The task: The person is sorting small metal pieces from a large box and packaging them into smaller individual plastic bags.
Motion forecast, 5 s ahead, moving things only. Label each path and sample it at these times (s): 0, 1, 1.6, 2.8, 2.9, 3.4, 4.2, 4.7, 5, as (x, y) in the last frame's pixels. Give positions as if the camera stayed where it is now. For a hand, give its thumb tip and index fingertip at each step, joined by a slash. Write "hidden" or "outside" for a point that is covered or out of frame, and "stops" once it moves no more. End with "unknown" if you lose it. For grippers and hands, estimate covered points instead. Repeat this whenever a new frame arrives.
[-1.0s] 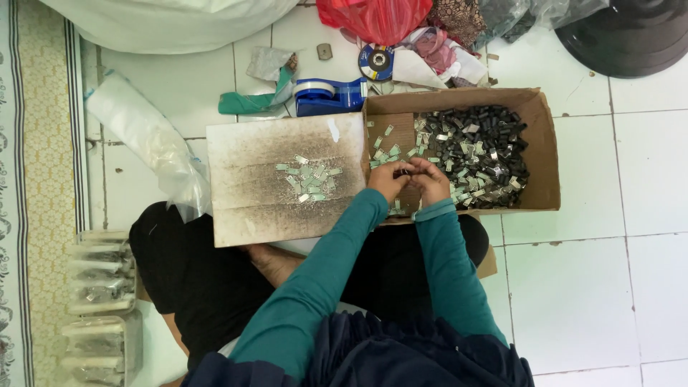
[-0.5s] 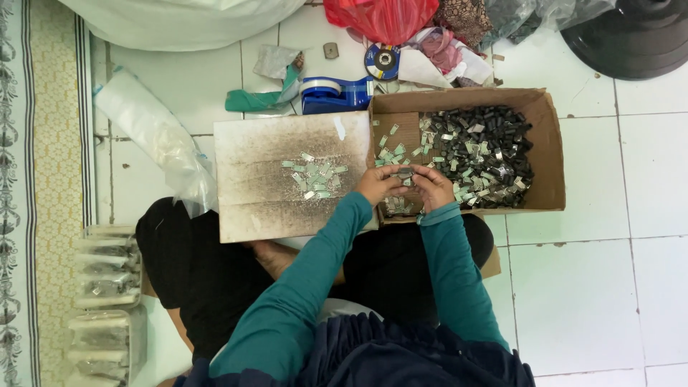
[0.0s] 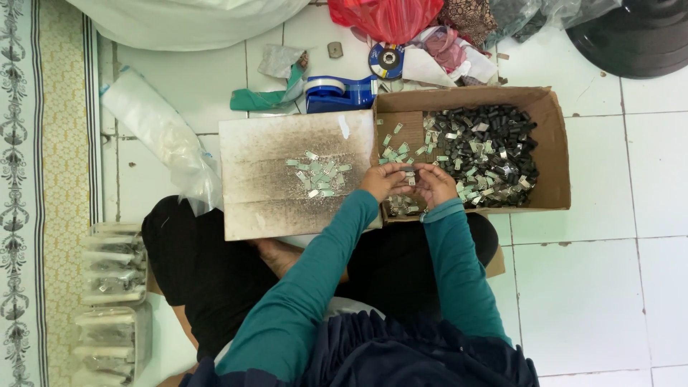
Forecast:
small stack of metal pieces: (409, 171) (407, 175) (407, 175) (358, 187) (335, 180) hidden hidden hidden hidden
left hand: (405, 175)/(409, 166) (406, 168)/(401, 168) (403, 166)/(405, 169) (354, 186)/(354, 182) (323, 187)/(326, 173) (252, 204)/(259, 189) (161, 207)/(144, 195) (133, 217)/(133, 199) (184, 206)/(174, 184)
right hand: (419, 169)/(416, 161) (412, 170)/(413, 167) (416, 167)/(417, 167) (367, 179)/(369, 178) (346, 180)/(348, 173) (285, 185)/(272, 180) (196, 219)/(186, 198) (188, 195)/(194, 192) (189, 189)/(194, 183)

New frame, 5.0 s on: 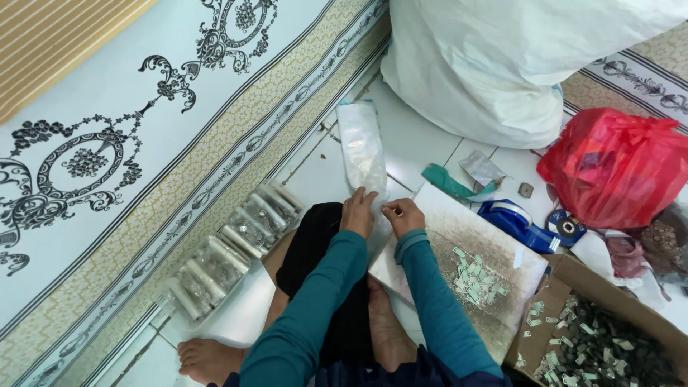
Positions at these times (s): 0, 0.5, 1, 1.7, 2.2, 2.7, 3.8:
single clear plastic bag: (378, 224) (397, 234) (496, 246) (466, 281) (455, 273) (429, 273) (446, 282)
left hand: (367, 212)/(374, 193) (373, 201)/(381, 194) (378, 217)/(386, 196) (422, 243)/(422, 241) (413, 230)/(411, 230) (471, 307)/(470, 291) (476, 313)/(475, 275)
right hand: (383, 205)/(387, 203) (404, 222)/(405, 220) (569, 284)/(572, 276) (537, 317)/(528, 310) (496, 312)/(513, 289) (455, 302)/(485, 278) (457, 302)/(497, 280)

